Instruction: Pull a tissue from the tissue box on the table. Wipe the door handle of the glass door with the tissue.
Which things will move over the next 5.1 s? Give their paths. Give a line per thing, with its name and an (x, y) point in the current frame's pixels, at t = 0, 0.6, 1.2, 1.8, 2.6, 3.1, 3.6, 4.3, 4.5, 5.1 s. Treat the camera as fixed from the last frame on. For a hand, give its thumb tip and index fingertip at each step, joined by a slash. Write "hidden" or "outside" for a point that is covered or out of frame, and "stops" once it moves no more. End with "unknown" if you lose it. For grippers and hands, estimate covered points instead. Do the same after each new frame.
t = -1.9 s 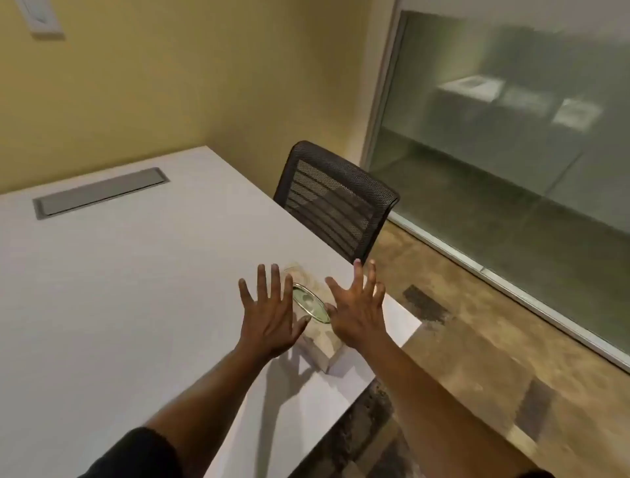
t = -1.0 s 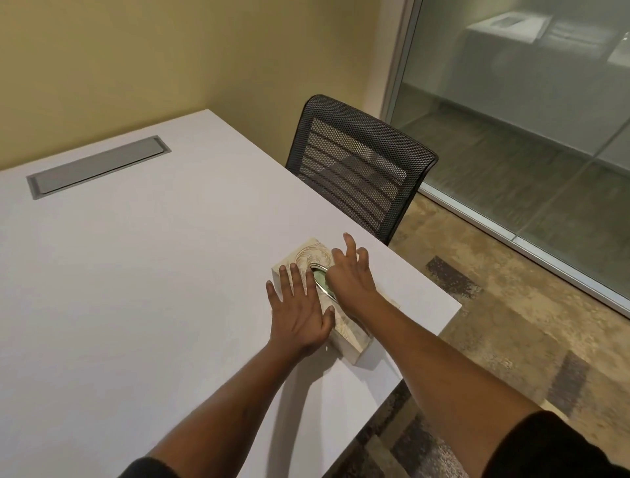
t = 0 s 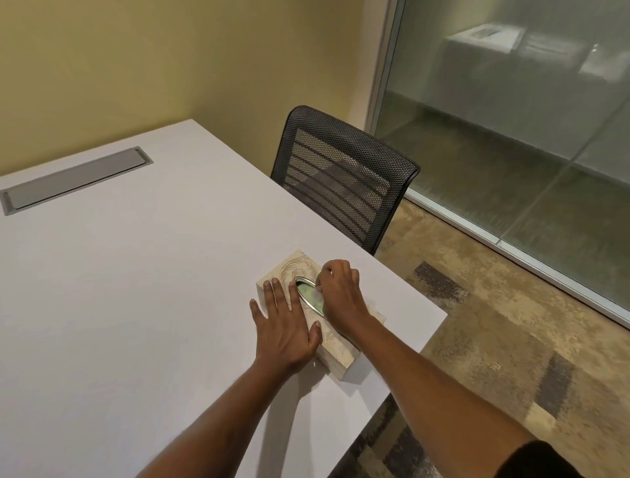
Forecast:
white paper tissue: hidden (335, 285) outside hidden hidden hidden hidden hidden hidden hidden
left hand: (315, 318)/(288, 283) (320, 320)/(292, 289) (558, 435)/(519, 331) unknown
right hand: (331, 293)/(321, 285) (364, 265)/(358, 269) outside unknown

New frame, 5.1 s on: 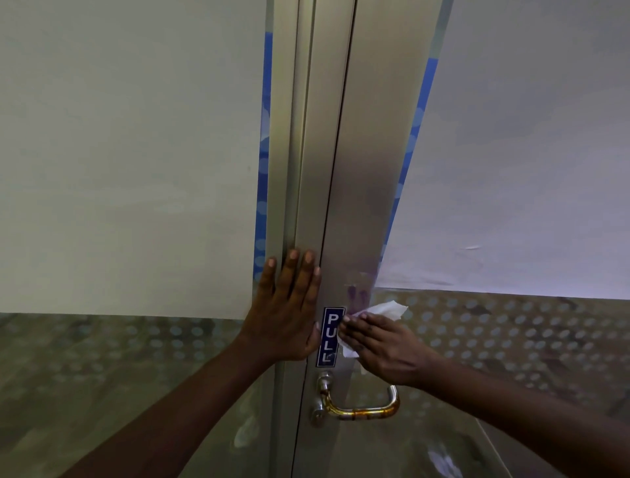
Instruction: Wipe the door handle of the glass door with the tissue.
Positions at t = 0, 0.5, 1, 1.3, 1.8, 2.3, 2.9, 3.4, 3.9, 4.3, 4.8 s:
white paper tissue: (374, 318) (368, 330) (362, 331) (369, 286) (369, 275) (382, 271) (386, 291) (363, 337) (369, 314) (377, 276) (369, 332)
right hand: (354, 344)/(340, 322) (348, 355)/(333, 333) (346, 355)/(331, 336) (349, 306)/(342, 278) (348, 292)/(346, 263) (358, 281)/(357, 255) (363, 308)/(356, 282) (352, 358)/(334, 338) (352, 334)/(336, 315) (365, 296)/(351, 271) (357, 359)/(337, 336)

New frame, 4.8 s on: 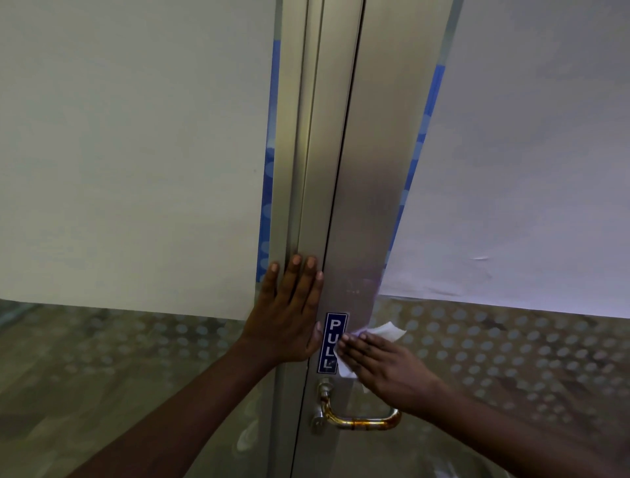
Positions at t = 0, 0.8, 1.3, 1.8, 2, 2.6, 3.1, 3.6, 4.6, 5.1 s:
white paper tissue: (372, 340) (348, 373) (414, 403) (334, 396) (330, 386) (334, 383) (328, 388) (330, 404) (329, 418) hidden
right hand: (359, 367)/(339, 342) (363, 371)/(348, 344) (430, 376)/(413, 368) (341, 378)/(330, 388) (329, 421)/(327, 407) (319, 413)/(322, 422) (333, 402)/(327, 408) (343, 411)/(337, 421) (349, 420)/(340, 411) (356, 452)/(346, 438)

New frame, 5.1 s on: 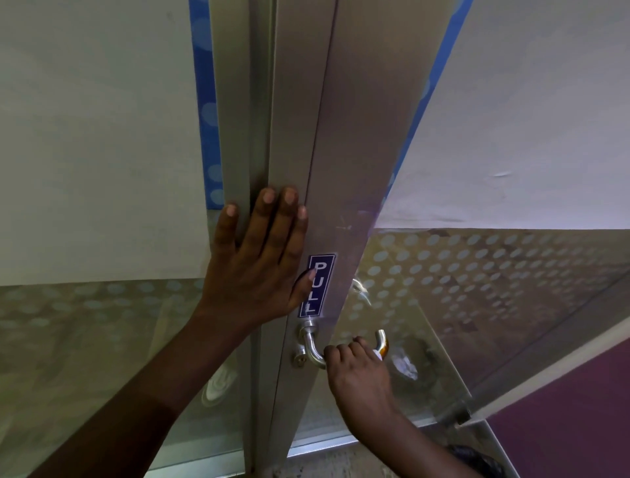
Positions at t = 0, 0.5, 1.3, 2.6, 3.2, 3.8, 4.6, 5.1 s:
white paper tissue: hidden hidden (371, 333) (385, 347) (391, 333) (367, 324) (335, 345) (342, 371)
right hand: (345, 385)/(335, 375) (342, 369)/(335, 361) (390, 341)/(375, 333) (384, 338)/(381, 327) (387, 346)/(384, 321) (381, 352)/(360, 343) (331, 369)/(314, 346) (365, 383)/(349, 364)

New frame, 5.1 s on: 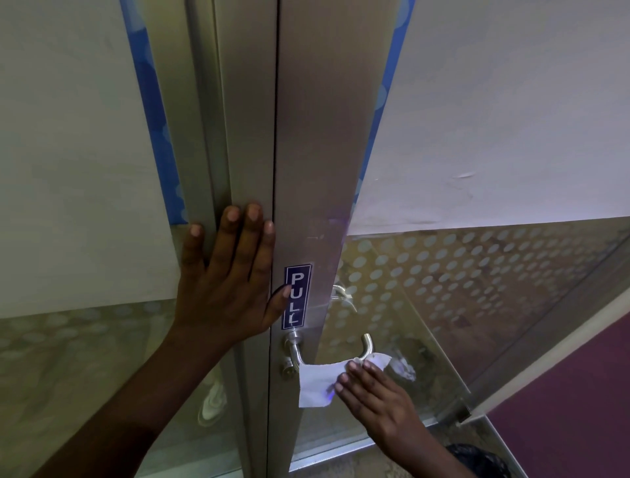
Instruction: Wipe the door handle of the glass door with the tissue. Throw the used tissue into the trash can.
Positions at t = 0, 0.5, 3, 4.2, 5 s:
white paper tissue: (330, 380) (365, 370) (420, 431) outside outside
left hand: (285, 270)/(265, 212) (286, 270)/(264, 213) (372, 339)/(354, 278) (594, 445)/(593, 408) (524, 456)/(506, 432)
right hand: (354, 391)/(337, 373) (374, 359)/(375, 339) (412, 423)/(397, 415) outside outside

